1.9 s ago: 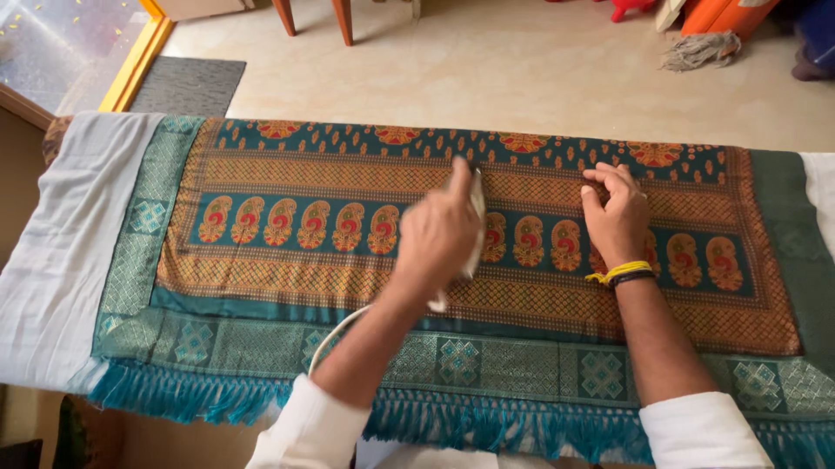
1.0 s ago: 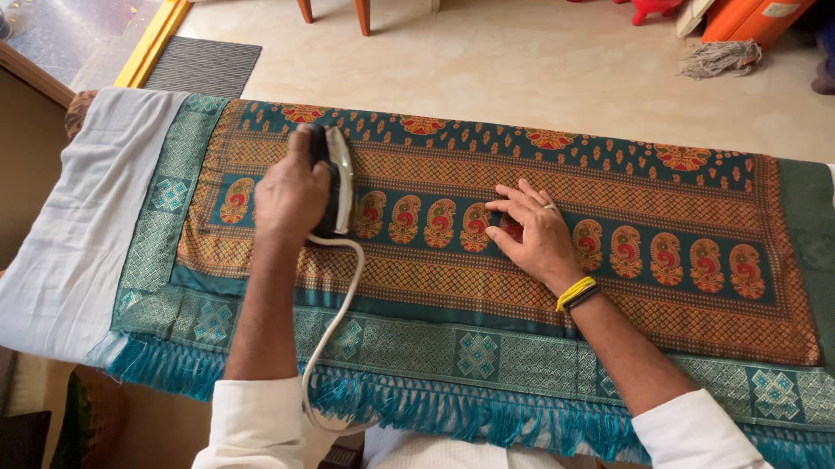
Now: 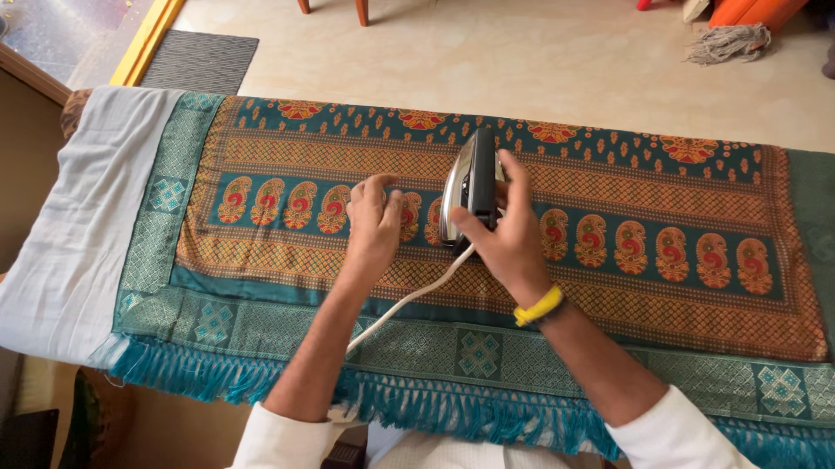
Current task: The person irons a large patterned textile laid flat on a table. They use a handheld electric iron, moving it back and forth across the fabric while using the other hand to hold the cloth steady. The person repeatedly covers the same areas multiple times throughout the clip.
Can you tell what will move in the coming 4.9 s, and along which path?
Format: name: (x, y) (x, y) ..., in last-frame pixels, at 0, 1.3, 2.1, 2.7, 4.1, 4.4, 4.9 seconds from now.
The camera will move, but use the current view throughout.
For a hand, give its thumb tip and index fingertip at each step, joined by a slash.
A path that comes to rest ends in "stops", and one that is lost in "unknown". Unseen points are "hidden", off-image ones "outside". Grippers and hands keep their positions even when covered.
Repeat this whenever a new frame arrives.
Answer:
black and chrome electric iron: (471, 189) (624, 204) (674, 179) (758, 191) (833, 162) (820, 203) outside
left hand: (396, 195)/(393, 180) (524, 249)/(534, 216) (581, 214)/(580, 172) (589, 194)/(582, 147) (678, 308)/(694, 258) (671, 298)/(691, 248) (700, 330)/(718, 279)
right hand: (456, 213)/(499, 158) (630, 212)/(658, 170) (685, 184)/(724, 153) (771, 196)/(813, 172) outside outside outside

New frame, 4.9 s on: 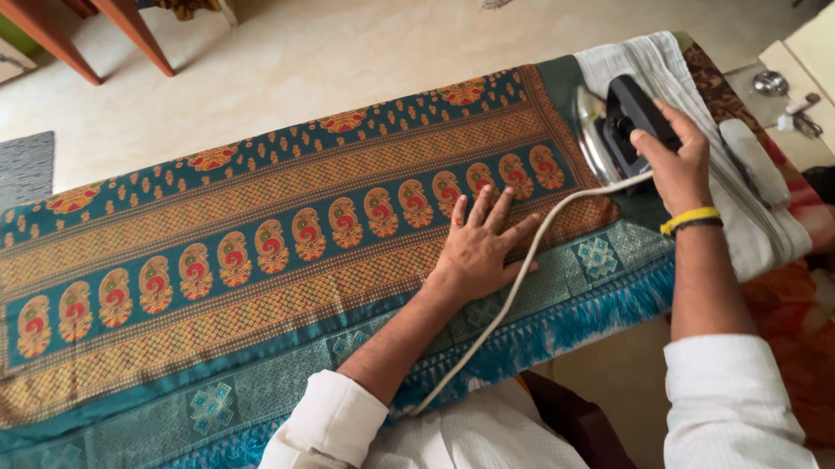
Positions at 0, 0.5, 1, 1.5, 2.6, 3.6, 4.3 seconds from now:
black and chrome electric iron: (617, 133) (641, 171) (688, 215) (600, 278) (418, 351) (275, 378) (146, 422)
left hand: (539, 265)/(538, 214) (536, 250)/(537, 214) (540, 252)/(543, 213) (466, 291)/(468, 248) (313, 290)/(301, 252) (304, 390)/(250, 361) (129, 419)/(82, 405)
right hand: (635, 133)/(649, 102) (655, 178)/(670, 143) (706, 229)/(724, 194) (625, 292)/(637, 250) (446, 371)/(431, 317) (335, 372)/(326, 327) (235, 392)/(209, 362)

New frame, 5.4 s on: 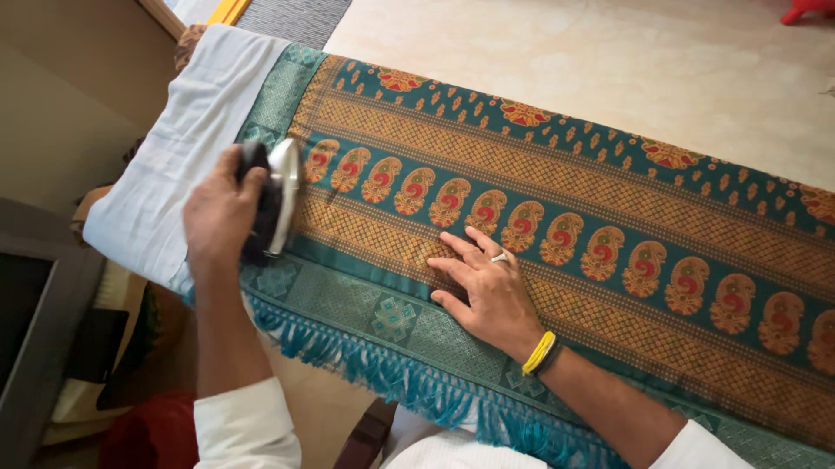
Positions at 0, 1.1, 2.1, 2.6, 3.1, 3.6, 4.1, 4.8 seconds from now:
black and chrome electric iron: (270, 195) (297, 93) (384, 134) (513, 123) (605, 189) (597, 167) (690, 163) (790, 216)
left hand: (261, 171)/(241, 149) (288, 62)/(268, 56) (377, 98)/(360, 94) (520, 85)/(506, 73) (637, 134)/(601, 128) (543, 150)/(546, 134) (601, 180)/(616, 146) (678, 221)/(698, 177)
right hand: (435, 299)/(433, 263) (439, 257)/(445, 222) (591, 196)/(621, 165) (615, 193)/(622, 173) (660, 192)/(659, 178) (582, 192)/(634, 143) (688, 181)/(739, 139) (793, 233)/outside

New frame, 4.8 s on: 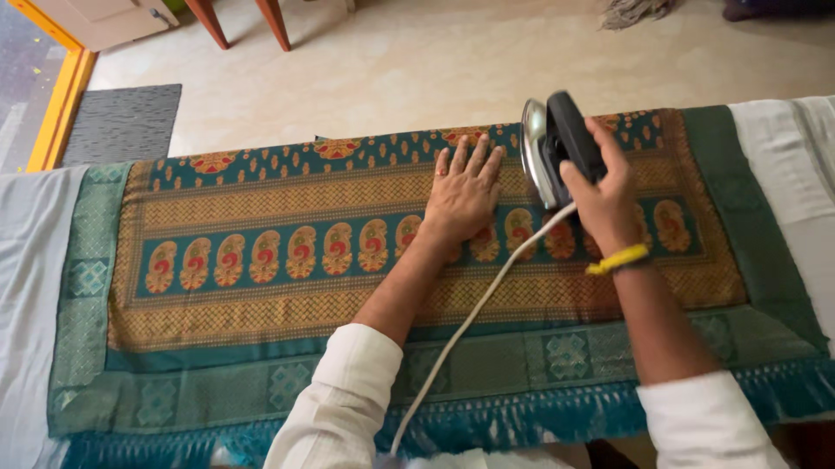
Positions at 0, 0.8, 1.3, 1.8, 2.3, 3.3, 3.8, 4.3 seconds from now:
black and chrome electric iron: (558, 151) (645, 158) (699, 129) (727, 166) (781, 220) (670, 331) (583, 368) (553, 369)
left hand: (497, 185)/(496, 145) (553, 185)/(540, 139) (564, 193)/(550, 141) (586, 235)/(581, 184) (602, 289)/(608, 248) (536, 292)/(549, 248) (469, 284)/(467, 243) (442, 277)/(436, 237)
right hand: (565, 163)/(588, 118) (658, 176)/(687, 138) (710, 136)/(742, 103) (741, 181)/(772, 144) (789, 235)/(826, 198) (705, 363)/(717, 313) (623, 396)/(615, 345) (587, 394)/(575, 341)

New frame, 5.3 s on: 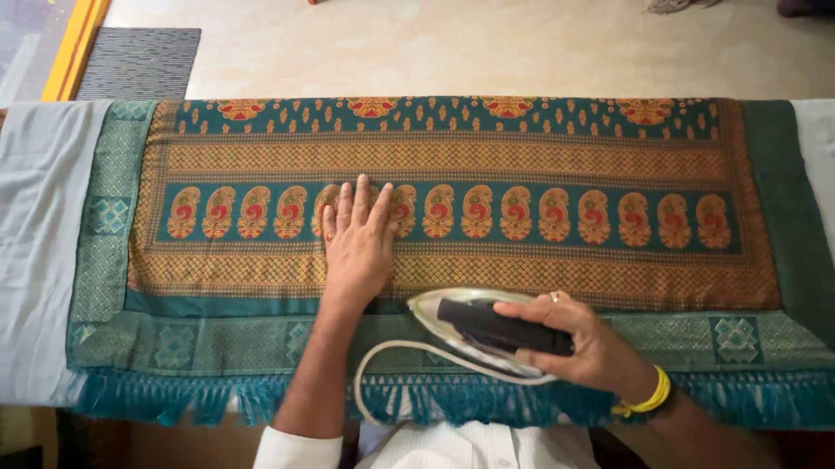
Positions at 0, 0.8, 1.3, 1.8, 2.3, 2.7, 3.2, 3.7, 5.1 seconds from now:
black and chrome electric iron: (491, 331) (471, 184) (404, 251) (369, 138) (373, 198) (341, 180) (324, 147) (336, 253) (249, 237)
left hand: (395, 221)/(387, 184) (375, 218)/(366, 181) (433, 289)/(390, 231) (367, 133)/(343, 82) (365, 196)/(346, 148) (338, 179)/(314, 128) (319, 131)/(298, 83) (326, 255)/(305, 201) (239, 236)/(203, 187)
right hand: (524, 354)/(504, 301) (478, 197)/(494, 146) (470, 237)/(474, 199) (434, 237)/(433, 211) (428, 235)/(428, 211) (425, 235)/(427, 209) (423, 234)/(425, 211) (423, 235)/(424, 209) (361, 262)/(356, 229)

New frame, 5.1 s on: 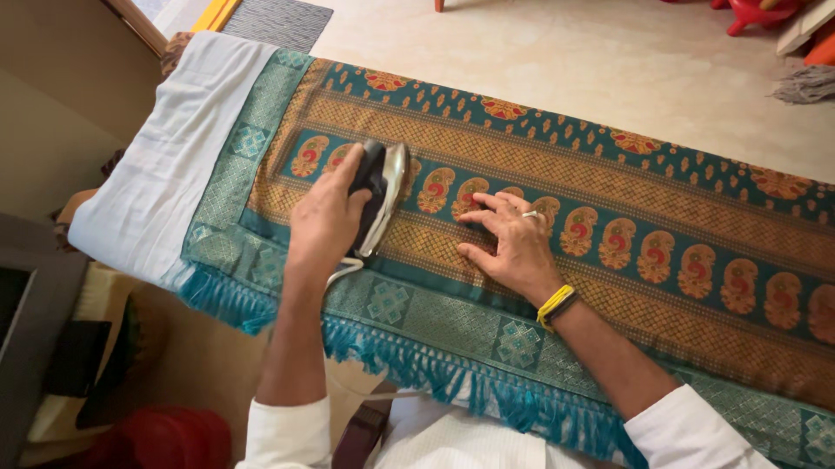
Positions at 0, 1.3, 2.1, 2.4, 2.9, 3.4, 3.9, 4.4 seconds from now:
black and chrome electric iron: (374, 198) (367, 111) (457, 186) (510, 229) (475, 188) (561, 288) (758, 398) outside
left hand: (367, 195)/(354, 144) (359, 98)/(342, 58) (449, 152)/(453, 144) (454, 173)/(450, 150) (420, 179)/(432, 170) (456, 206)/(457, 191) (625, 364)/(651, 313) (671, 417)/(709, 378)
right hand: (460, 250)/(464, 219) (485, 198)/(495, 174) (523, 170)/(521, 158) (555, 209)/(552, 202) (439, 235)/(492, 164) (582, 310)/(599, 276) (786, 444)/(823, 418) outside

